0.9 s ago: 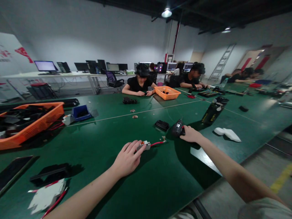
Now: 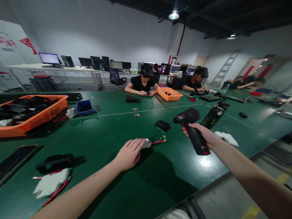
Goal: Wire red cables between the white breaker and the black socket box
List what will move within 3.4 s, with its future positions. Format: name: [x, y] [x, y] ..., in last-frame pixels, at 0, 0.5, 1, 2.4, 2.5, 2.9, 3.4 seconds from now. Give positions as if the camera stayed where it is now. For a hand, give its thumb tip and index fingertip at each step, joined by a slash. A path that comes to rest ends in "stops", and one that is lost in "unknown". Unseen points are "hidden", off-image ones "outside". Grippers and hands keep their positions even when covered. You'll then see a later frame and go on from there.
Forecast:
black cordless screwdriver: [193, 127] [183, 145] [184, 147] [185, 148] [186, 147] [183, 126] [185, 127]
right hand: [188, 124]/[184, 129] [175, 138]/[173, 146] [176, 139]/[173, 149] [176, 142]/[173, 151] [177, 140]/[174, 149] [179, 129]/[184, 129] [183, 130]/[190, 130]

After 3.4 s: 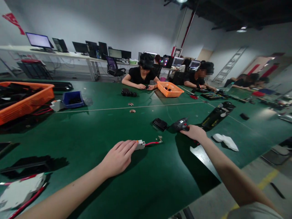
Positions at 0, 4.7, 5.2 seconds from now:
right hand: [182, 131]/[188, 131] [164, 139]/[163, 139] [164, 139]/[163, 139]

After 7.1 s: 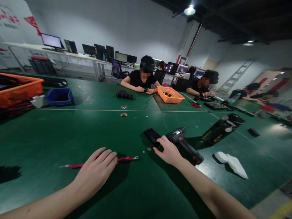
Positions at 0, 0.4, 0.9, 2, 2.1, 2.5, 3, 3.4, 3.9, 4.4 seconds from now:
white breaker with red cables: [104, 161] [101, 156] [101, 156] [101, 156] [101, 156] [100, 156] [99, 156] [99, 157] [100, 156] [102, 156]
black socket box: [153, 136] [154, 145] [148, 153] [146, 156] [145, 156] [141, 158] stops
left hand: [112, 162]/[118, 159] [111, 157]/[116, 153] [112, 158]/[115, 156] stops
right hand: [156, 147]/[156, 144] [160, 140]/[160, 143] [156, 145]/[159, 153] [155, 147]/[158, 157] [154, 147]/[157, 157] [150, 149]/[151, 159] [159, 144]/[162, 147] [161, 144]/[162, 145] [158, 143]/[157, 142] [138, 147]/[136, 145]

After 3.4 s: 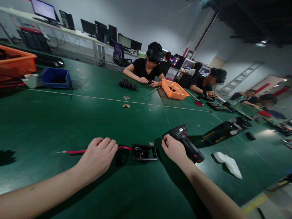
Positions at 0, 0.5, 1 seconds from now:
right hand: [164, 141]/[165, 141] [161, 139]/[160, 138] [144, 143]/[141, 140]

